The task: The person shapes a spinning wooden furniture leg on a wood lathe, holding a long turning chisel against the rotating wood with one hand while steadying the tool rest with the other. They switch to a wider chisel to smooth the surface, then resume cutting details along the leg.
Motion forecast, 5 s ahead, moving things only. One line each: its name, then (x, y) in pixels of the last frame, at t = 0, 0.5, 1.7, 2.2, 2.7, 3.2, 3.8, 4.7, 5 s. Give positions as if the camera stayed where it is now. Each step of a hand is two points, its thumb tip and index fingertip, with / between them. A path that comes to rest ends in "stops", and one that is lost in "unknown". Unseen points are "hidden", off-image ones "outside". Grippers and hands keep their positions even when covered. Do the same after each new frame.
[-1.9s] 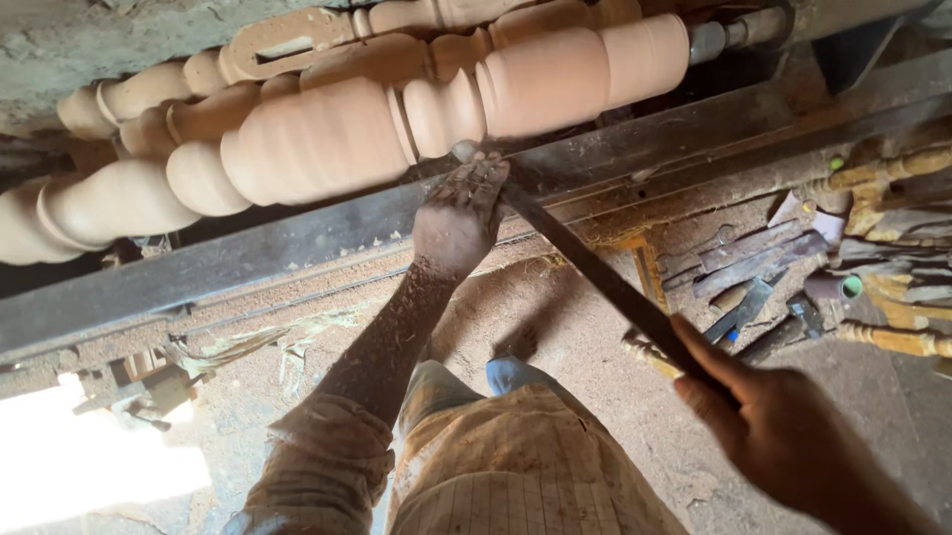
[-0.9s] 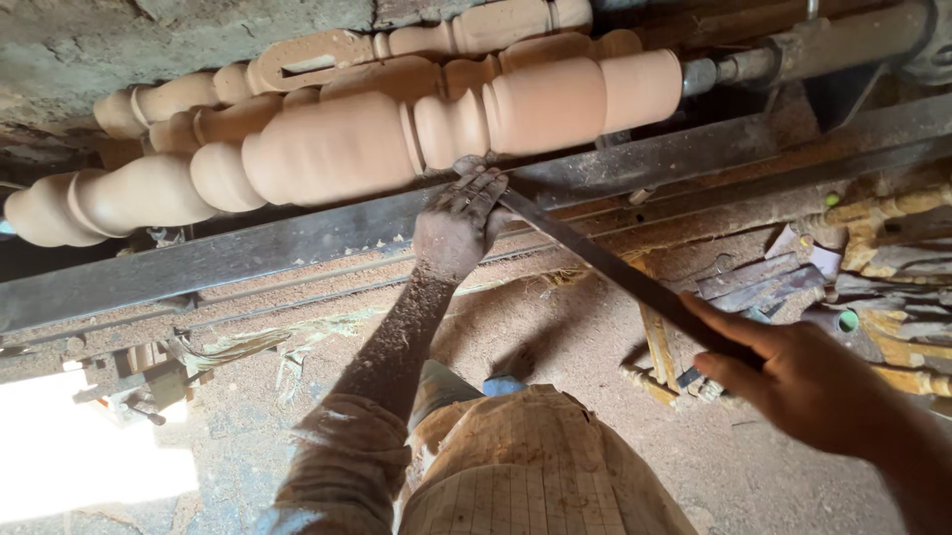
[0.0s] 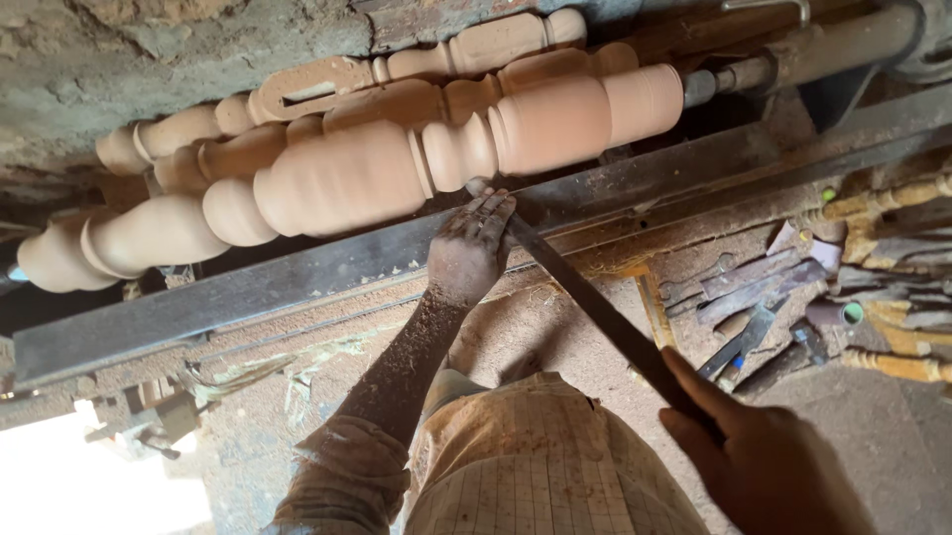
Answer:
long round-nosed turning chisel: (598, 308) (538, 340) (735, 294) stops
wide chisel with blue-banded handle: (745, 348) (745, 348) (745, 348) (745, 348) (766, 376) (614, 316) (533, 285) (526, 273) (525, 274)
left hand: (514, 224)/(509, 196) (513, 232)/(527, 200) (418, 446)/(393, 432) (421, 503)/(396, 493) (444, 472)/(422, 456) (513, 348)/(507, 315) (503, 275)/(526, 245) (501, 261)/(516, 227) (506, 256)/(518, 226)
right hand: (670, 417)/(681, 359) (554, 470)/(587, 408) (698, 296)/(699, 305) (738, 337)/(743, 343) (730, 357)/(727, 359) (643, 365)/(649, 347) (560, 360)/(560, 292) (539, 342)/(546, 279) (535, 342)/(546, 277)

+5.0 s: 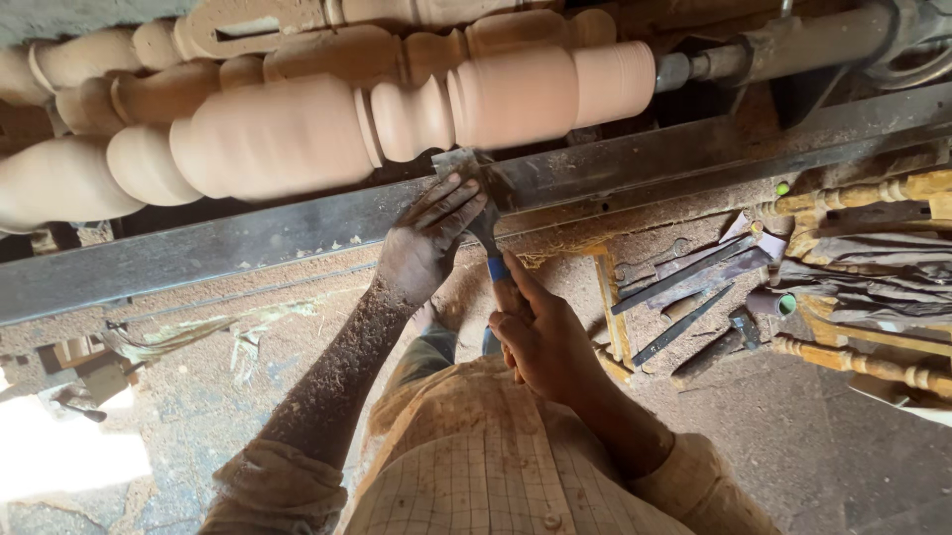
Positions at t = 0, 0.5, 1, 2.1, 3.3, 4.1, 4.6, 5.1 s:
wide chisel with blue-banded handle: (491, 250) (511, 242) (522, 228) (563, 191) (553, 198) (431, 255) (447, 241) (466, 242)
left hand: (472, 229)/(487, 199) (486, 238)/(483, 199) (476, 231)/(481, 204) (500, 197)/(487, 176) (496, 208)/(494, 174) (435, 243)/(448, 220) (449, 238)/(454, 213) (459, 238)/(463, 212)
right hand: (497, 319)/(512, 254) (528, 305)/(529, 243) (534, 304)/(533, 243) (586, 241)/(560, 198) (592, 241)/(566, 200) (456, 332)/(475, 271) (490, 314)/(498, 261) (503, 311)/(507, 255)

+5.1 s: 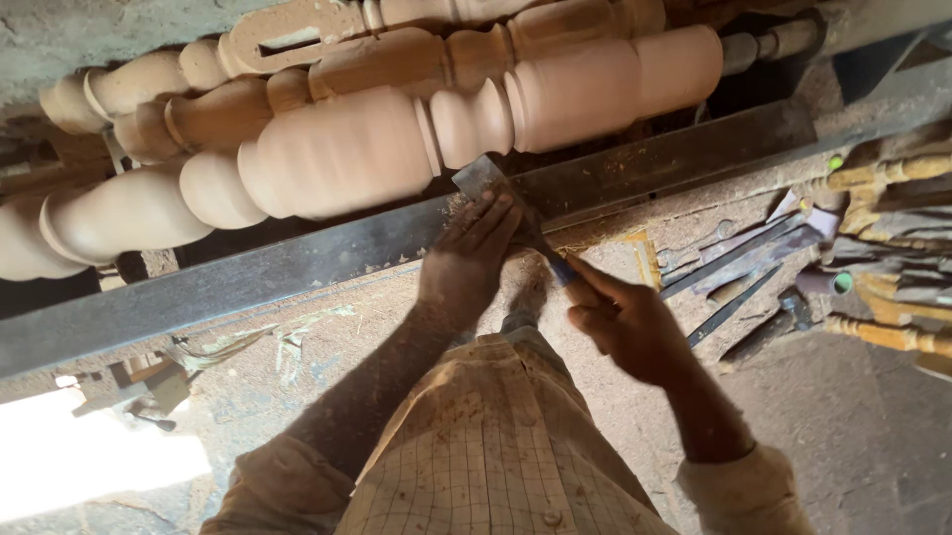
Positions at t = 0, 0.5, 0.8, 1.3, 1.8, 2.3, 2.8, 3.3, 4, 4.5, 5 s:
wide chisel with blue-banded handle: (546, 253) (493, 277) (497, 276) (523, 263) (535, 262) (540, 256) (544, 253) (550, 250) (548, 245) (532, 255) (512, 271)
left hand: (517, 240)/(520, 215) (470, 260)/(487, 223) (475, 260)/(485, 227) (499, 258)/(495, 222) (507, 257)/(499, 223) (511, 252)/(501, 218) (514, 251)/(504, 215) (520, 250)/(508, 216) (520, 244)/(511, 212) (507, 245)/(506, 212) (489, 240)/(501, 224)
right hand: (570, 313)/(569, 256) (491, 359)/(518, 290) (502, 357)/(519, 292) (556, 335)/(553, 269) (576, 329)/(562, 266) (586, 319)/(569, 256) (590, 317)/(568, 249) (599, 313)/(574, 242) (590, 310)/(577, 247) (556, 333)/(552, 260) (511, 352)/(536, 283)

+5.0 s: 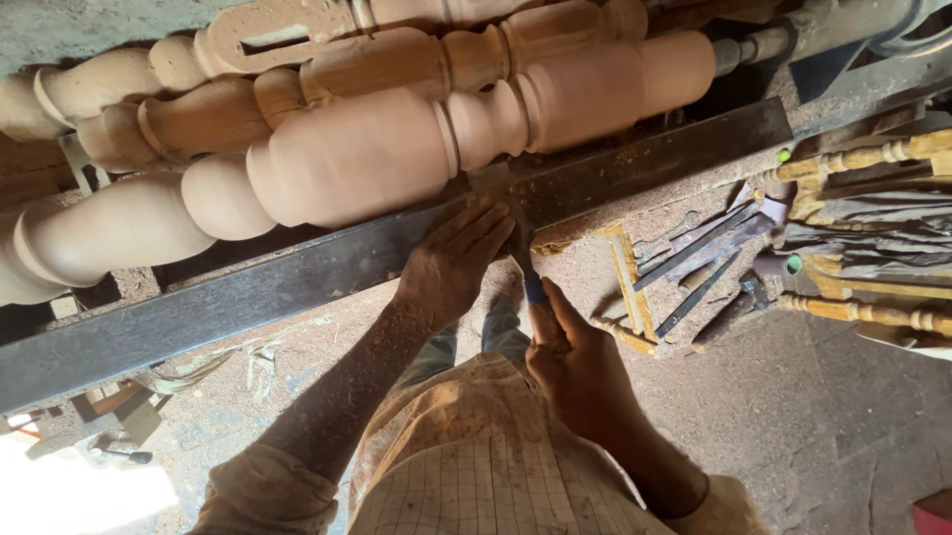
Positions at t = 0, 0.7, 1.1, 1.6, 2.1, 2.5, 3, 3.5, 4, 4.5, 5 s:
wide chisel with blue-banded handle: (525, 269) (475, 286) (478, 285) (530, 266) (578, 270) (681, 296) (715, 277) (754, 293) (734, 384) (768, 299) (732, 291)
left hand: (498, 239)/(509, 224) (468, 252)/(481, 234) (465, 252)/(477, 234) (501, 250)/(502, 220) (497, 236)/(480, 194) (457, 122)/(410, 94) (482, 91)/(414, 102) (496, 118)/(449, 73) (450, 168)/(423, 111) (471, 318)/(435, 275) (495, 469)/(451, 447)
right hand: (534, 349)/(549, 279) (449, 366)/(496, 284) (455, 367)/(500, 271) (542, 357)/(531, 254) (593, 328)/(569, 258) (716, 360)/(687, 291) (743, 333)/(718, 275) (770, 367)/(751, 302) (700, 412)/(686, 396) (729, 296)/(723, 299) (680, 307)/(711, 294)

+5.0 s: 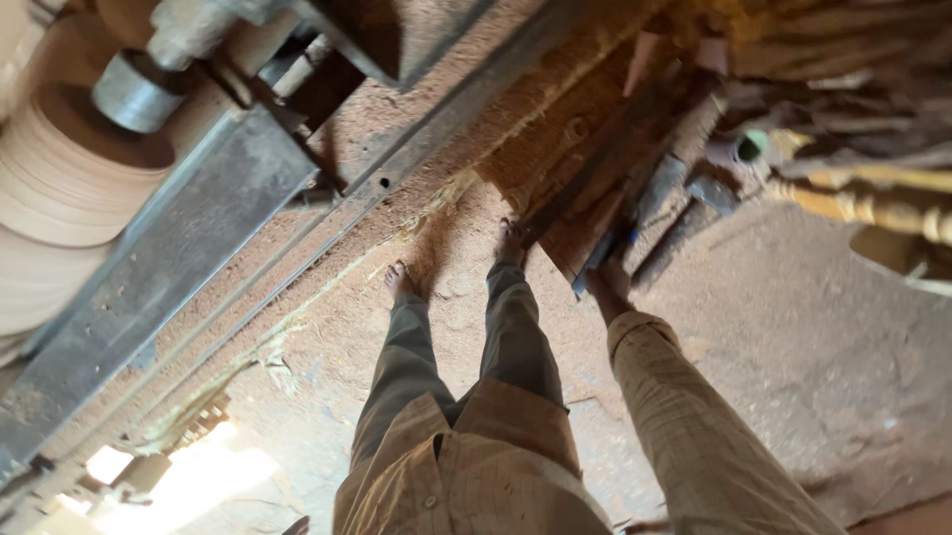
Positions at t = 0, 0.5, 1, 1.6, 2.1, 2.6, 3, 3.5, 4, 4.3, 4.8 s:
long pointed flat chisel: (599, 256) (584, 244) (623, 233) (420, 314) (330, 378) (333, 338) (309, 350) (312, 338) (287, 347) (276, 359) (281, 353)
left hand: (347, 507)/(319, 485) (368, 515)/(345, 496) (362, 477)/(344, 451) (324, 362)/(308, 329) (294, 253)/(289, 219) (314, 232)/(292, 190) (313, 220)/(288, 175) (326, 215)/(301, 167) (308, 197)/(272, 147) (305, 198)/(275, 145) (307, 197)/(281, 145)
right hand: (578, 257)/(631, 220) (532, 259)/(552, 240) (619, 208)/(605, 223) (490, 395)/(485, 395) (400, 443)/(398, 356) (415, 420)/(429, 344) (358, 440)/(383, 354) (350, 430)/(384, 352) (320, 420)/(349, 343) (303, 414)/(313, 346) (303, 429)/(324, 349)

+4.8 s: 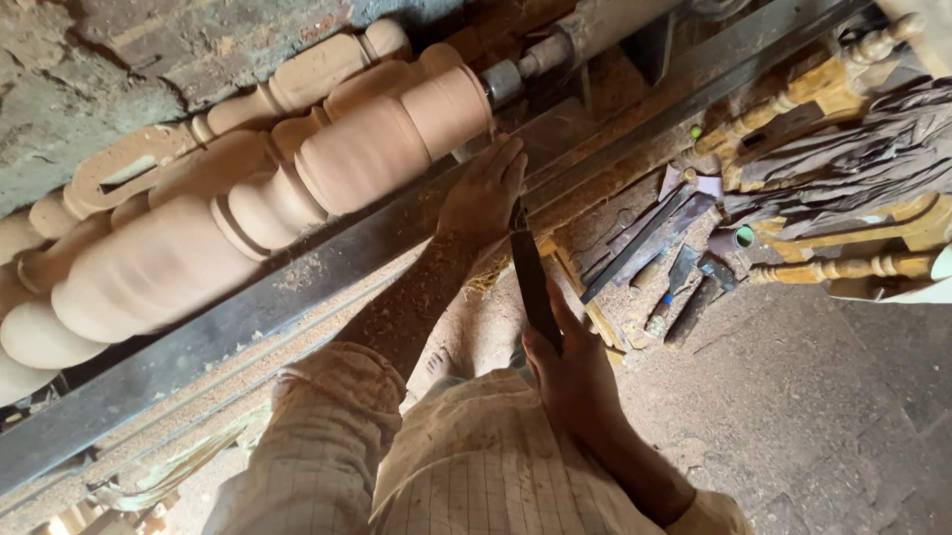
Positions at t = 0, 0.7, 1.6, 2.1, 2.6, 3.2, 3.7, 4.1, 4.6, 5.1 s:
long pointed flat chisel: (527, 265) (532, 257) (529, 263) (546, 262) (533, 267) (541, 263) (539, 253) (552, 265) (549, 267) (537, 271)
left hand: (529, 184)/(524, 149) (515, 189)/(518, 146) (512, 191)/(512, 158) (509, 191)/(516, 170) (507, 190)/(512, 167) (527, 195)/(524, 167) (514, 199)/(520, 161) (521, 202)/(525, 175) (516, 199)/(525, 176) (504, 193)/(520, 176)
right hand: (525, 334)/(545, 275) (540, 321)/(554, 270) (554, 345)/(561, 287) (579, 340)/(582, 282) (554, 354)/(568, 295) (559, 343)/(573, 285) (561, 335)/(576, 286) (585, 353)/(594, 300) (579, 352)/(586, 297) (566, 362)/(577, 310)

